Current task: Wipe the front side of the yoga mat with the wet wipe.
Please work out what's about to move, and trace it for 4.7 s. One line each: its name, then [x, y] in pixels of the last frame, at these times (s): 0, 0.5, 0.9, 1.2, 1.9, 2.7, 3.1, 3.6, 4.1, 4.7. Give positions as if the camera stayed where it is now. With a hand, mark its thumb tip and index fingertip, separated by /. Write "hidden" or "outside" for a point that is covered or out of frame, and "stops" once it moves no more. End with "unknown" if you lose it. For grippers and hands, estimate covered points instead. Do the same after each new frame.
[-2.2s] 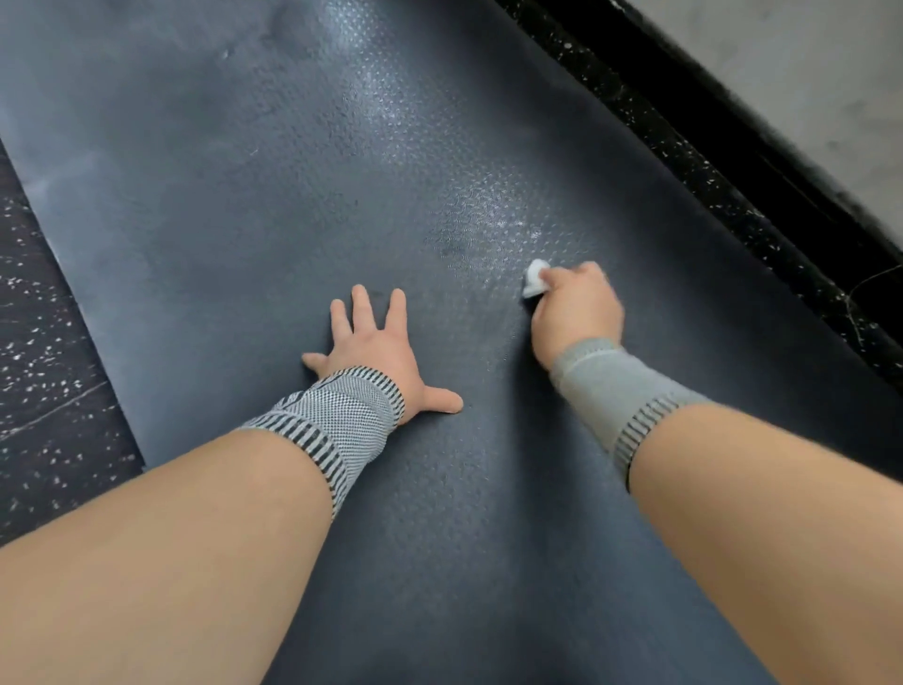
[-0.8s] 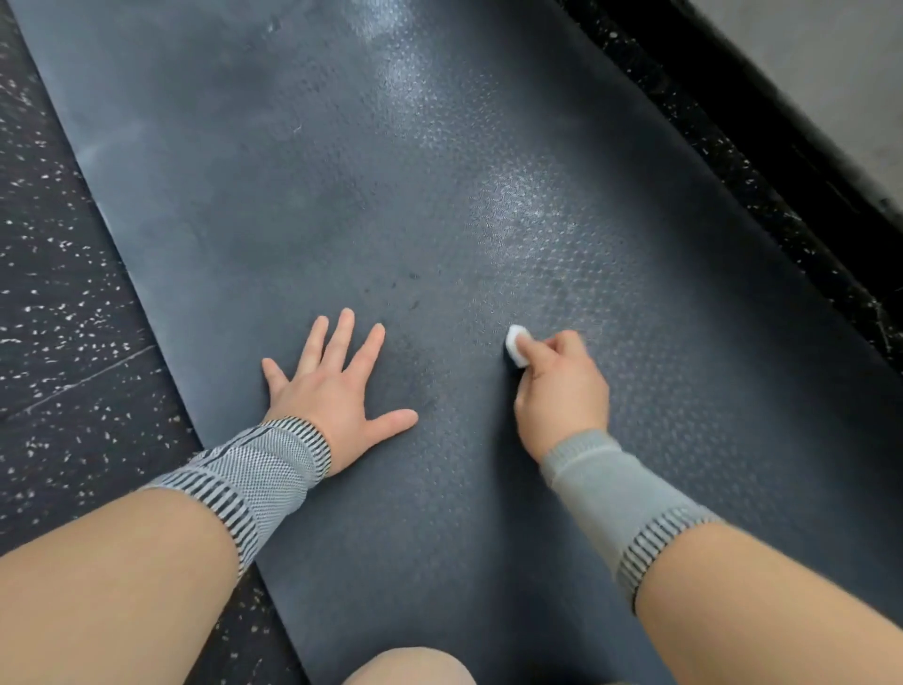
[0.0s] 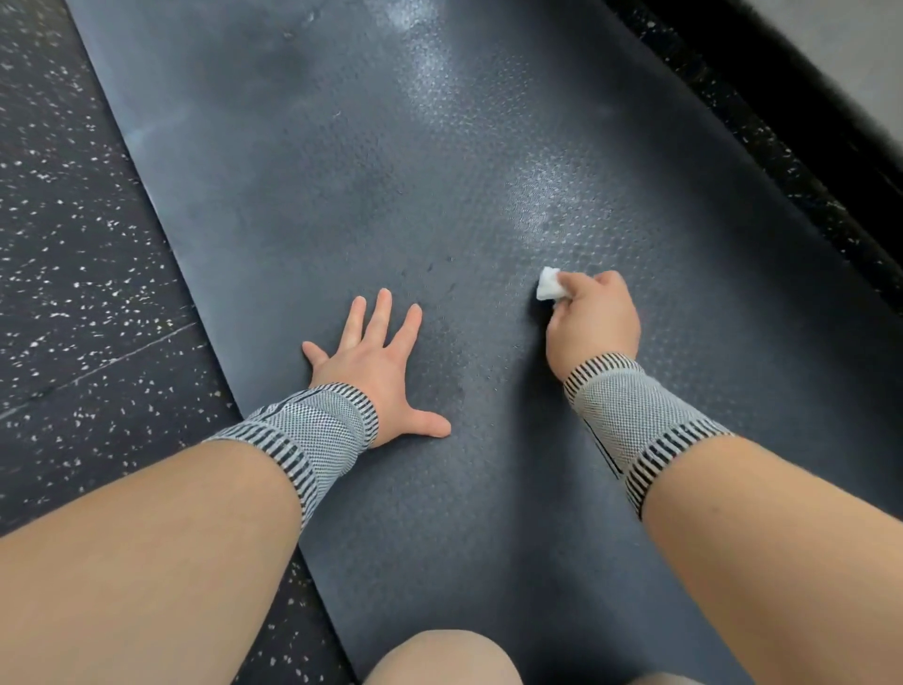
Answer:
white wet wipe: [550, 284] [540, 267] [530, 258] [435, 351] [534, 361] [428, 350] [353, 397] [346, 382] [288, 385] [270, 396]
left hand: [451, 433]/[413, 305] [452, 432]/[414, 304] [451, 434]/[413, 304] [449, 435]/[411, 305] [450, 433]/[414, 304] [327, 387]/[317, 319] [302, 380]/[318, 314] [269, 385]/[281, 320] [257, 410]/[261, 332] [220, 416]/[263, 331]
right hand: [564, 302]/[554, 283] [553, 286]/[546, 267] [546, 281]/[534, 257] [448, 367]/[432, 351] [550, 379]/[543, 357] [444, 363]/[427, 351] [369, 406]/[360, 404] [376, 392]/[356, 384] [302, 403]/[290, 381] [276, 399]/[277, 388]

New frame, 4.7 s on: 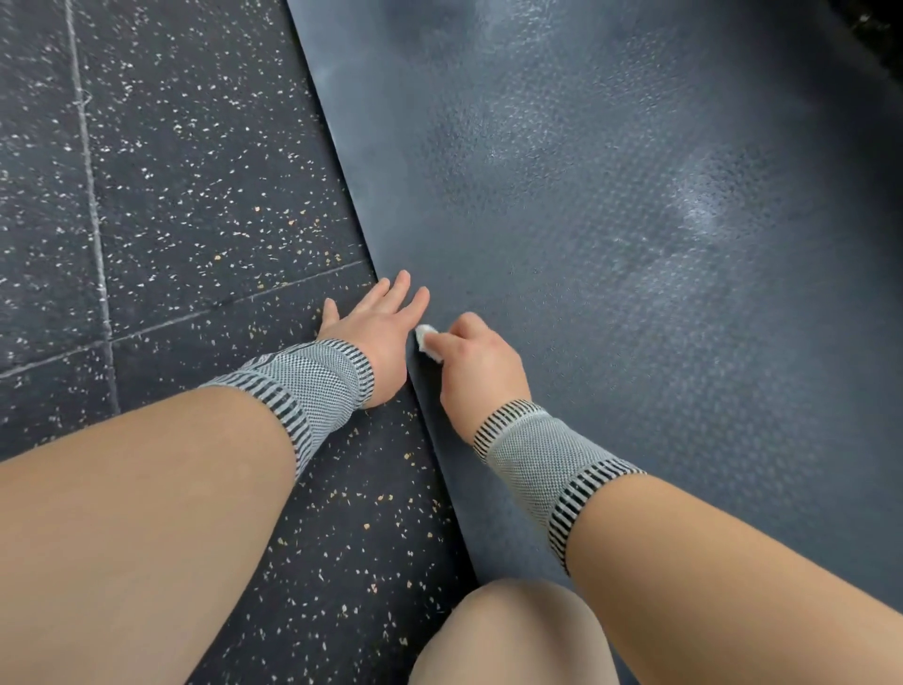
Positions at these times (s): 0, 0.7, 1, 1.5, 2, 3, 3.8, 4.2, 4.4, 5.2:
white wet wipe: [427, 342] [446, 442] [484, 395] [615, 374] [408, 345] [502, 295] [783, 236] [846, 225] [766, 240] [792, 223]
left hand: [373, 353]/[419, 280] [406, 338]/[416, 282] [406, 337]/[416, 282] [399, 346]/[416, 282] [369, 335]/[417, 275] [487, 291]/[500, 236] [639, 266]/[621, 225] [726, 250]/[724, 170] [761, 255]/[749, 150] [757, 264]/[742, 158]
right hand: [436, 346]/[431, 336] [468, 436]/[436, 438] [504, 404]/[489, 395] [636, 383]/[617, 377] [419, 344]/[409, 341] [506, 306]/[498, 302] [812, 241]/[796, 222] [879, 228]/[864, 211] [787, 250]/[771, 232] [850, 243]/[867, 214]

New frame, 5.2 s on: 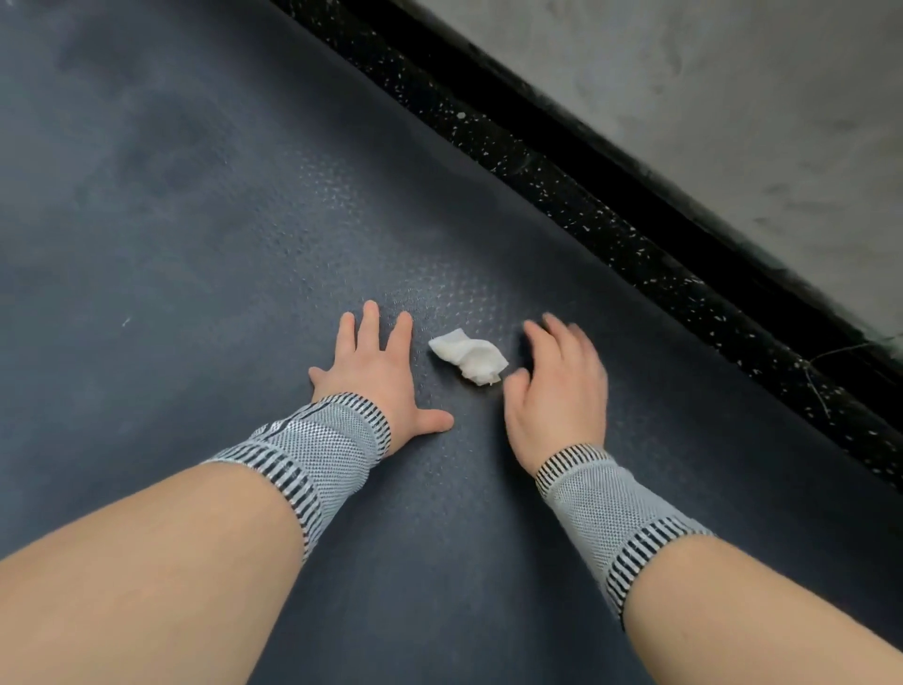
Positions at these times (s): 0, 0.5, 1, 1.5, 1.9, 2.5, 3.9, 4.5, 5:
white wet wipe: [470, 357] [520, 264] [483, 335] [482, 332] [498, 310] [459, 340] [354, 447] [337, 458] [300, 482]
left hand: [453, 418]/[399, 308] [516, 250]/[519, 248] [466, 319]/[485, 325] [468, 314]/[482, 317] [479, 294]/[494, 289] [437, 326]/[455, 322] [300, 465]/[327, 458] [288, 470]/[313, 464] [253, 515]/[274, 509]
right hand: [516, 371]/[526, 327] [513, 378]/[542, 341] [512, 377]/[543, 339] [514, 377]/[545, 340] [514, 376]/[543, 339] [514, 377]/[543, 339] [439, 413]/[465, 366] stops

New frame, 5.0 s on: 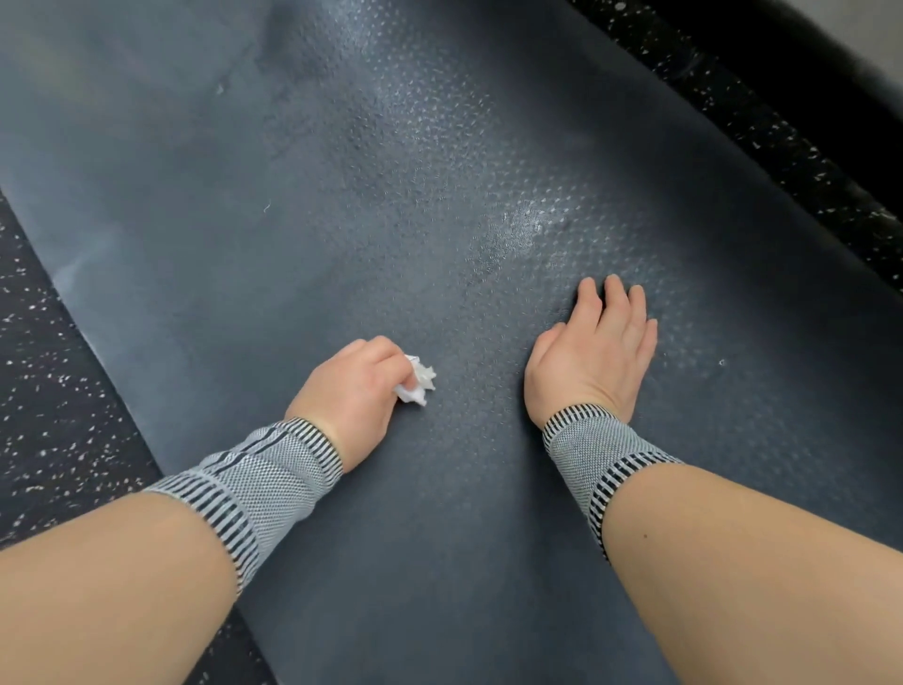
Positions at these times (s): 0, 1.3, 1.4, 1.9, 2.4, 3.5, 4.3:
white wet wipe: [416, 380] [423, 379] [396, 405] [354, 428] [280, 453] [298, 466] [168, 480]
left hand: [377, 400]/[397, 397] [391, 377]/[412, 368] [365, 403]/[386, 395] [324, 434]/[345, 425] [254, 469]/[268, 456] [276, 479]/[260, 459] [289, 537]/[224, 468]
right hand: [565, 327]/[595, 284] [437, 408]/[459, 351] [438, 407]/[461, 350] [440, 406]/[461, 350] [437, 410]/[460, 354] [428, 417]/[439, 358] [177, 457]/[168, 454]

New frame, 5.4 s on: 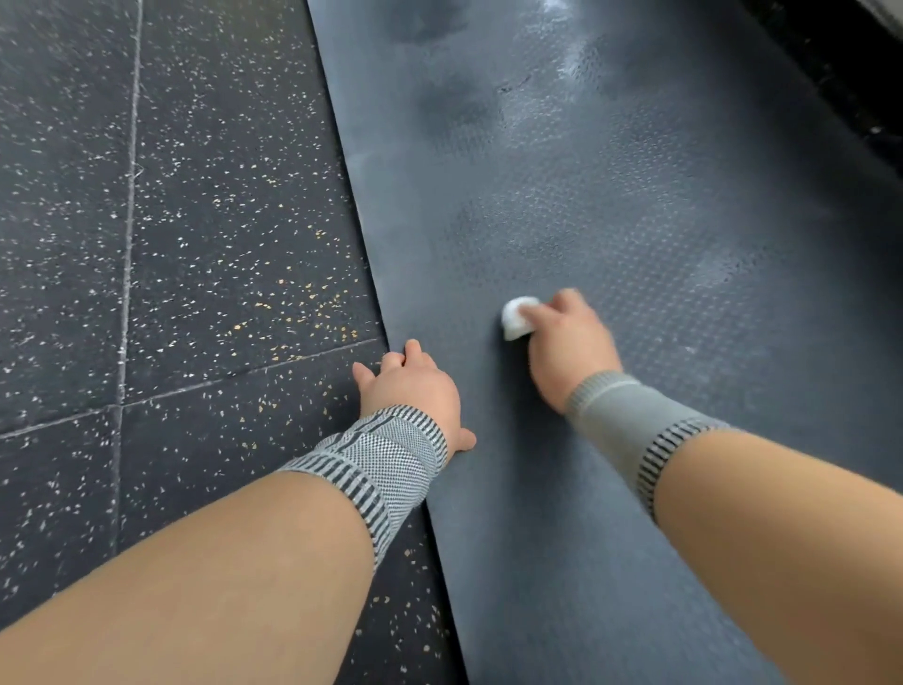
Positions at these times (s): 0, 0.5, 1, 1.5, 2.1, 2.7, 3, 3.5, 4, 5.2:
white wet wipe: [518, 318] [534, 389] [645, 308] [758, 276] [833, 269] [846, 273] outside outside [901, 211] [767, 242]
left hand: [472, 437]/[421, 353] [470, 443]/[426, 374] [584, 392]/[573, 293] [625, 352]/[576, 311] [718, 325]/[704, 216] [716, 334]/[698, 225] [715, 337]/[696, 229] stops
right hand: [540, 335]/[524, 319] [564, 409]/[535, 392] [670, 325]/[650, 302] [770, 293]/[747, 282] [834, 290]/[813, 278] [851, 292]/[837, 286] outside outside outside/[896, 216] [782, 260]/[768, 248]

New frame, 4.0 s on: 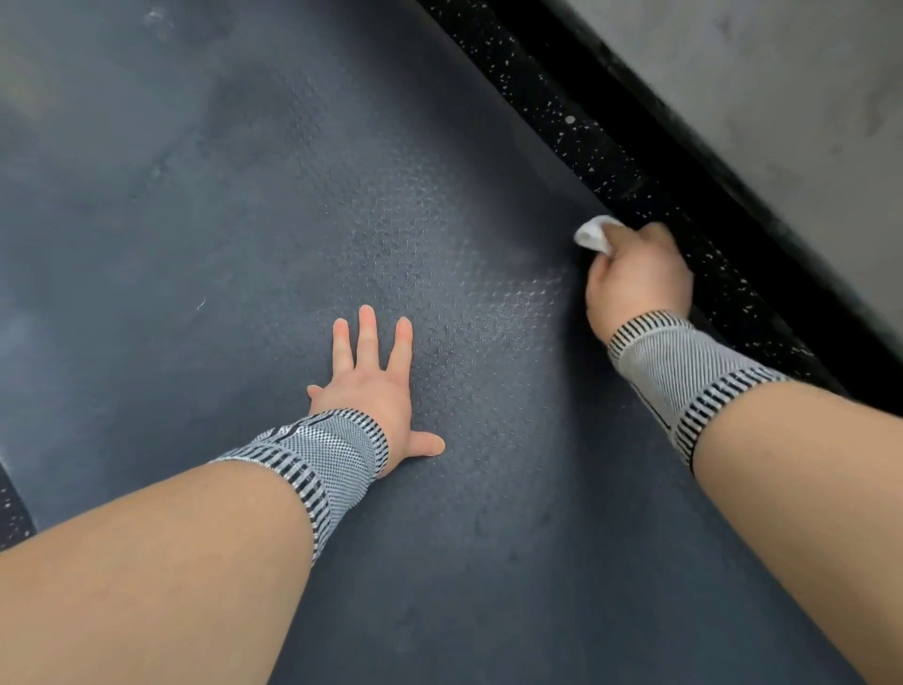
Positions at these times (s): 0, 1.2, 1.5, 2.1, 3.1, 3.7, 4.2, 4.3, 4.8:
white wet wipe: [597, 234] [472, 315] [595, 223] [507, 269] [537, 245] [411, 319] [401, 321] [326, 388] [382, 396]
left hand: [441, 448]/[402, 320] [442, 450]/[400, 322] [443, 447]/[400, 320] [430, 441]/[407, 316] [379, 423]/[364, 297] [375, 421]/[348, 298] [340, 486]/[274, 362] stops
right hand: [605, 254]/[598, 236] [489, 336]/[479, 317] [597, 243]/[597, 224] [513, 299]/[497, 282] [539, 271]/[541, 255] [422, 346]/[416, 329] [415, 354]/[402, 332] [348, 414]/[331, 392] [399, 425]/[380, 406]

